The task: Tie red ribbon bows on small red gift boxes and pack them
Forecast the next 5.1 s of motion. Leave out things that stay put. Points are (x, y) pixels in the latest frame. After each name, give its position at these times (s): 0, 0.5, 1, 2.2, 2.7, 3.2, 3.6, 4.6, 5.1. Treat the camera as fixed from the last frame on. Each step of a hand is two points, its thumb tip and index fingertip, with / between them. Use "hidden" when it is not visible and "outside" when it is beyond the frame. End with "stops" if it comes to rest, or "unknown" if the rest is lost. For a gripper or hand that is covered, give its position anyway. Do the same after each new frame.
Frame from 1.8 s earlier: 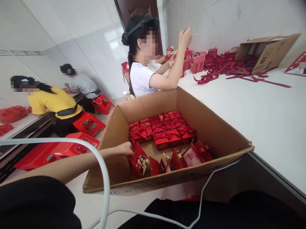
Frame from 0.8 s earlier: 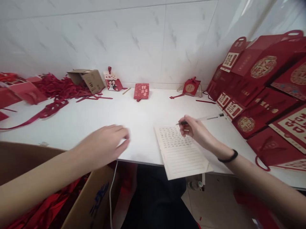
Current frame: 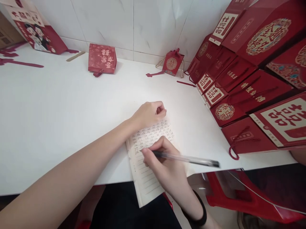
clear pen with black grip: (184, 158) (213, 137) (211, 137) hidden hidden (189, 151) (184, 163) (109, 199) outside
lined notebook: (151, 162) (156, 160) (153, 145) stops
red floral gift box with gold characters: (102, 59) (102, 59) (102, 59) (102, 59) (102, 59) (94, 52) (57, 109) outside outside
left hand: (165, 113)/(163, 116) (176, 131)/(168, 123) (177, 133)/(165, 121) (119, 85)/(120, 81) (102, 77)/(97, 71) (91, 61)/(94, 62) (6, 14)/(21, 1) unknown
right hand: (151, 148)/(158, 154) (182, 131)/(192, 143) (182, 133)/(190, 143) unknown

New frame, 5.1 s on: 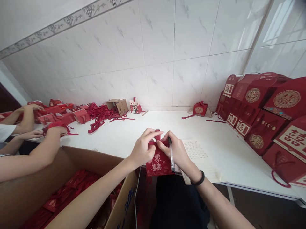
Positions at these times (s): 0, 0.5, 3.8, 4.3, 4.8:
clear pen with black grip: (172, 155) (176, 155) hidden (187, 169) (263, 157)
red floral gift box with gold characters: (159, 159) (160, 158) outside hidden hidden
left hand: (152, 144)/(164, 134) (153, 145)/(165, 132) outside unknown

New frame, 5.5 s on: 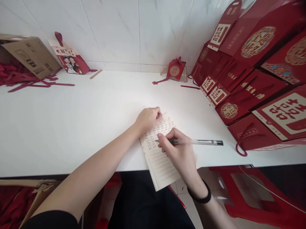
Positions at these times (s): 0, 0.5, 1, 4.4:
clear pen with black grip: (191, 142) (181, 145) (182, 144) hidden
red gift box with cartoon couple and cream top: (71, 60) (71, 60) (71, 60) (141, 53)
left hand: (160, 115)/(160, 118) (161, 115)/(161, 118) (161, 115)/(161, 117) (137, 65)/(132, 48)
right hand: (160, 135)/(167, 145) (156, 145)/(166, 152) (158, 144)/(167, 152) unknown

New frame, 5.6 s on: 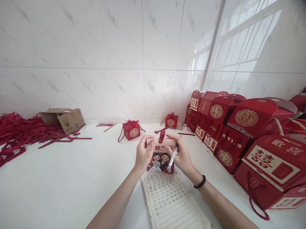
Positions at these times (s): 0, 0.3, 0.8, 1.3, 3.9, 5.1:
clear pen with black grip: (173, 157) (172, 159) (173, 159) (180, 160) hidden hidden
left hand: (154, 139)/(153, 138) (159, 143)/(153, 146) (161, 144)/(164, 141) (160, 144)/(162, 138) unknown
right hand: (166, 145)/(167, 137) (165, 148)/(167, 145) stops

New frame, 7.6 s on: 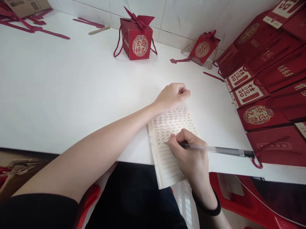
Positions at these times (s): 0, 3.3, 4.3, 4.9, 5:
clear pen with black grip: (210, 149) (285, 171) hidden hidden hidden
red gift box with ribbon bow and gold emblem: (137, 39) (141, 45) (126, 140) (117, 162) (117, 162)
left hand: (188, 93)/(184, 99) (142, 47)/(126, 16) (82, 112)/(98, 111) (69, 146)/(69, 160) (65, 151)/(72, 161)
right hand: (174, 136)/(185, 150) (220, 132)/(211, 140) (190, 151)/(179, 134) (154, 151)/(157, 157) (150, 150)/(157, 158)

